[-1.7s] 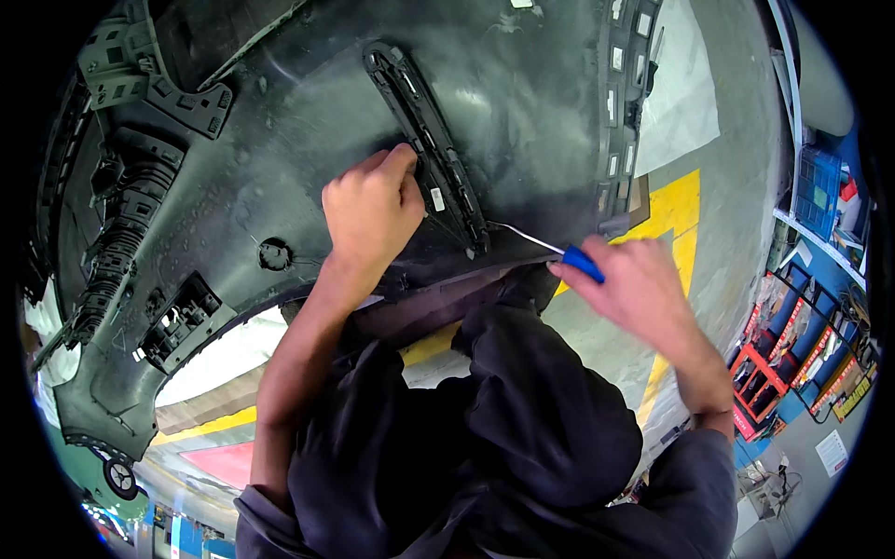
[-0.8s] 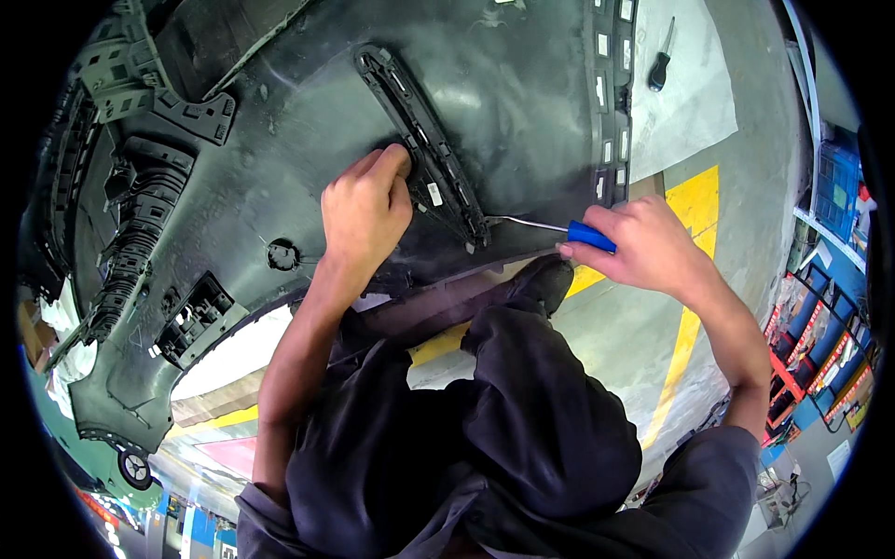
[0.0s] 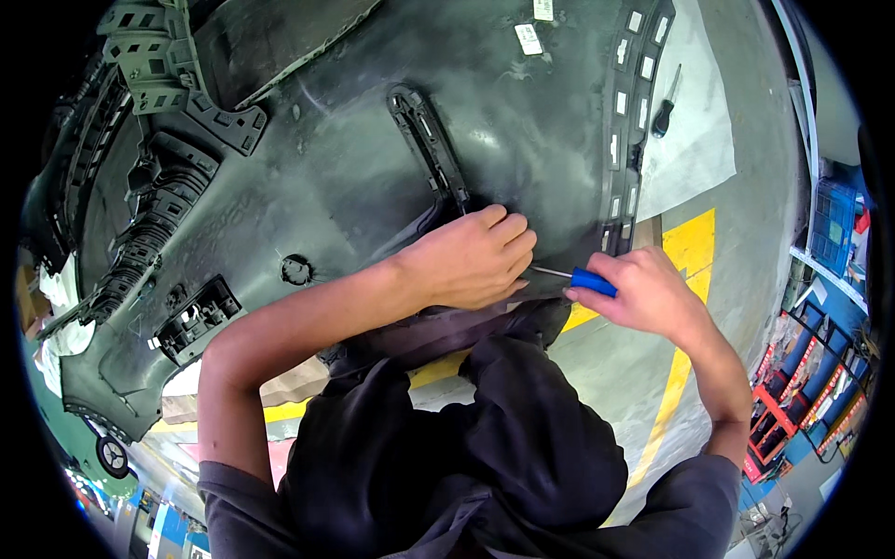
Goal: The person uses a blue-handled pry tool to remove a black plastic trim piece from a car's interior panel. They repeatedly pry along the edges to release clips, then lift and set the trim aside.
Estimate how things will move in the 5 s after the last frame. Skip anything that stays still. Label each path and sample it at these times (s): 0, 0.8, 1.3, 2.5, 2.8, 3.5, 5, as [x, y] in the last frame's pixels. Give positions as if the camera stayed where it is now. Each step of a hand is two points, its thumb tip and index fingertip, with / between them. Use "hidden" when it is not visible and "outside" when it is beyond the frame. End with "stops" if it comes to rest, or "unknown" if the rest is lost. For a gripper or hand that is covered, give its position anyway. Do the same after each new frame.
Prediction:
blue-handled pry tool: [573, 277] [572, 203] [563, 169] [543, 91] [535, 85] [553, 77] [451, 35]
black plastic trim piece: [453, 189] [461, 192] [464, 187] [465, 192] [463, 195] [475, 196] [488, 192]
left hand: [518, 282]/[500, 256] [533, 308]/[510, 260] [532, 301]/[511, 263] [532, 294]/[515, 270] [542, 298]/[518, 277] [532, 298]/[519, 278] [541, 298]/[529, 278]
right hand: [576, 297]/[604, 284] [582, 210]/[634, 227] [573, 188]/[620, 174] [546, 104]/[585, 102] [538, 97]/[579, 90] [555, 89]/[621, 84] [488, 31]/outside

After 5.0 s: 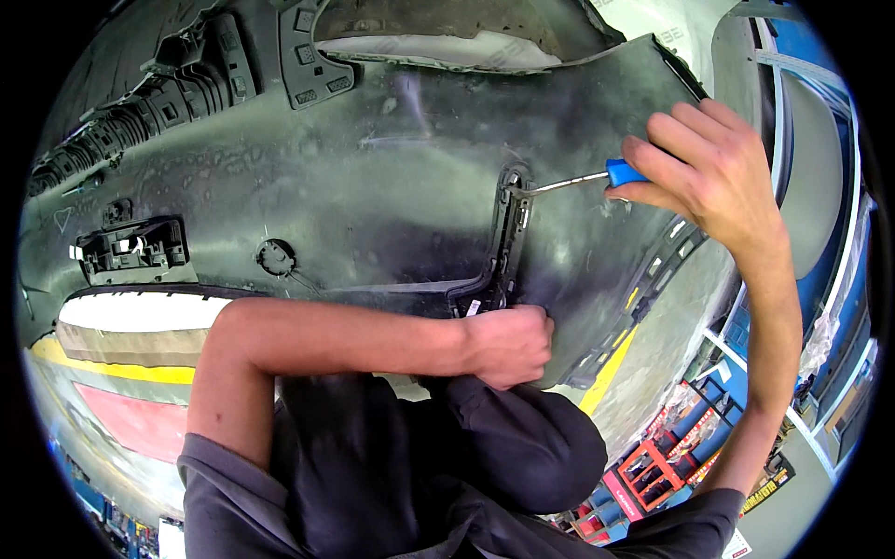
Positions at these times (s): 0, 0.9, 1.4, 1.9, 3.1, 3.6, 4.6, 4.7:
blue-handled pry tool: [607, 173] [600, 194] [612, 207] [615, 206] [609, 175] [603, 215] [609, 210] [612, 211]
left hand: [513, 370]/[508, 350] [529, 364]/[518, 347] [495, 247]/[463, 233] [518, 249]/[462, 243] [519, 244]/[468, 255] [523, 250]/[471, 259] [526, 233]/[479, 234] [525, 226]/[479, 228]
right hand: [631, 190]/[658, 163] [607, 216]/[657, 202] [617, 224]/[659, 206] [628, 223]/[662, 206] [616, 198]/[649, 168] [606, 240]/[661, 227] [624, 211]/[623, 185] [618, 195]/[621, 174]

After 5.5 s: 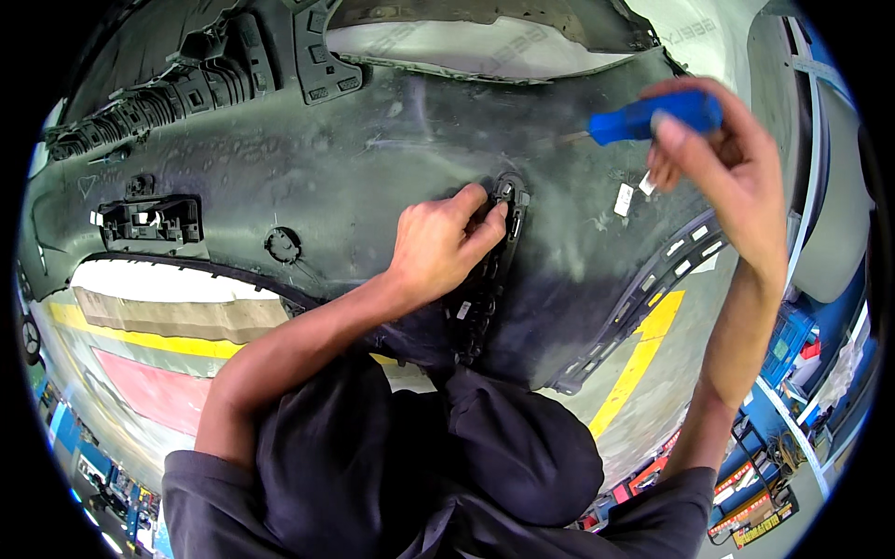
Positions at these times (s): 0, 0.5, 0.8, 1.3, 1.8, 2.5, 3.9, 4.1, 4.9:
blue-handled pry tool: [629, 123] [530, 74] [495, 90] [444, 118] [426, 139] [396, 165] [409, 161] stops
left hand: [501, 213]/[474, 214] [506, 213]/[478, 217] [507, 215]/[479, 220] [508, 213]/[478, 223] [506, 213]/[474, 226] [505, 218]/[486, 220] [504, 225]/[475, 239] [505, 226]/[479, 240] [497, 234]/[471, 233]
right hand: [656, 132]/[651, 100] outside outside/[473, 22] [357, 33]/[392, 75] [300, 85]/[365, 123] [275, 137]/[341, 171] [306, 123]/[343, 145] [305, 140]/[345, 157] [324, 141]/[374, 166]

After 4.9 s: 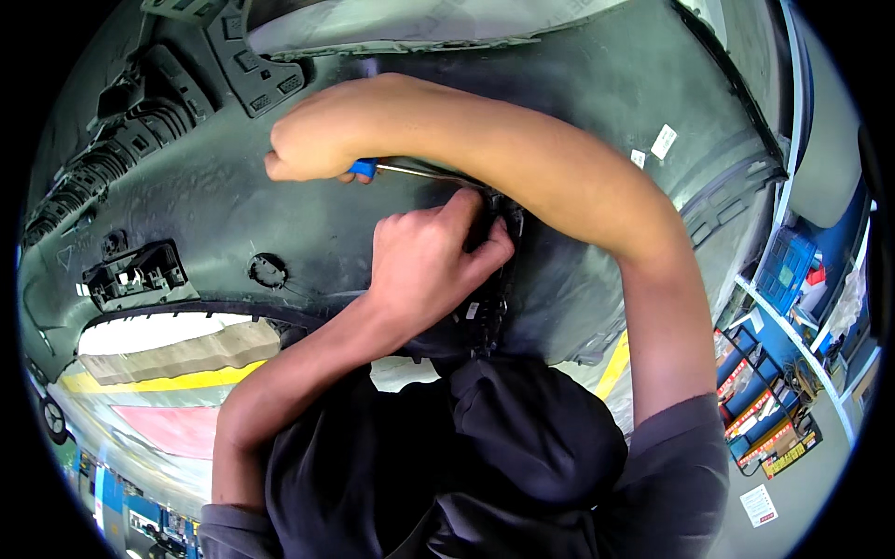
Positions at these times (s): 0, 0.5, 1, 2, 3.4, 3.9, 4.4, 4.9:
blue-handled pry tool: [376, 168] [429, 7] [569, 62] [625, 209] [622, 166] [608, 146] [601, 152] [598, 151]
black plastic trim piece: [494, 279] [499, 275] [497, 274] [497, 273] [504, 272] [515, 249] [515, 253] [487, 251]
left hand: [491, 224]/[462, 228] [521, 232]/[468, 243] [521, 238]/[457, 239] [498, 224]/[456, 234] [544, 171]/[490, 153] [559, 147]/[473, 158] [547, 157]/[463, 166] [517, 171]/[452, 158]

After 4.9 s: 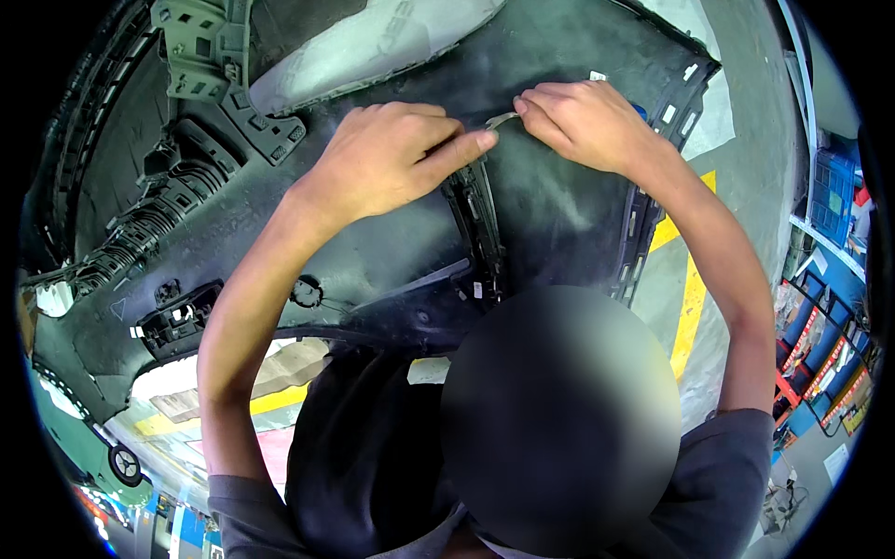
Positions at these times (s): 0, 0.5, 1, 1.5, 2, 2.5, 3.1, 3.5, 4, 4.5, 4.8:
blue-handled pry tool: [571, 109] [584, 123] [581, 113] [552, 197] [521, 274] [493, 255] [488, 248] [489, 245] [484, 252] [520, 294] [519, 296]
black plastic trim piece: [478, 224] [471, 245] [484, 246] [480, 190] [466, 137] [467, 144] [464, 154] [471, 162] [474, 171] [494, 198] [504, 200]
left hand: [482, 144]/[428, 150] [464, 182]/[444, 201] [469, 152]/[496, 171] [398, 41]/[442, 68] [384, 26]/[425, 48] [392, 37]/[430, 65] [405, 46]/[439, 76] [423, 65]/[451, 93] [435, 50]/[470, 85] [513, 76]/[521, 117] [555, 115]/[538, 134]
right hand: [523, 111]/[539, 111] [520, 115]/[553, 116] [525, 104]/[555, 111] [677, 129]/[665, 86] [515, 279]/[491, 276] [493, 228]/[488, 266] [488, 224]/[481, 255] [483, 225]/[477, 262] [465, 203]/[461, 237] [527, 275]/[515, 303] [528, 280]/[513, 307]

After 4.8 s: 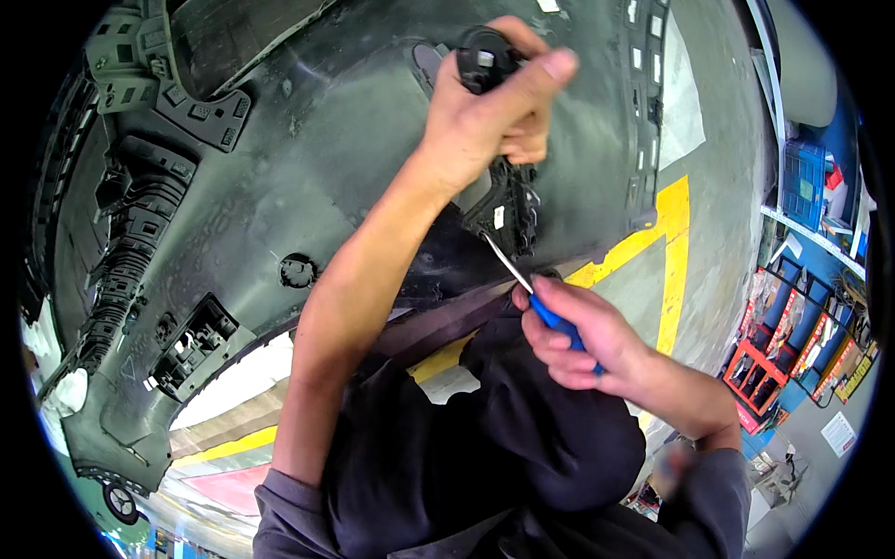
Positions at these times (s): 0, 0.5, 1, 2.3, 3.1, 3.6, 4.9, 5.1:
blue-handled pry tool: [533, 293] [594, 292] [591, 294] [540, 260] [581, 221] [676, 232] [636, 461] [648, 488]
black plastic trim piece: [509, 168] [456, 143] [454, 148] [370, 207] [517, 134] [704, 155] [679, 404] [698, 442]
large dark car bumper panel: [260, 214] [260, 214] [260, 214] [260, 214] [260, 214] [230, 205] [289, 315] [277, 330]
left hand: [565, 53]/[544, 82] [400, 13]/[427, 45] [359, 4]/[386, 49] [160, 134]/[273, 48] [335, 157]/[389, 128] [359, 187]/[349, 174] [431, 445]/[447, 427] [394, 426]/[419, 402]
right hand: [543, 273]/[527, 308] [602, 287]/[585, 311] [585, 295]/[577, 312] [495, 284]/[489, 268] [584, 229]/[515, 223] [697, 200]/[662, 181] [631, 438]/[623, 453] [644, 470]/[634, 480]

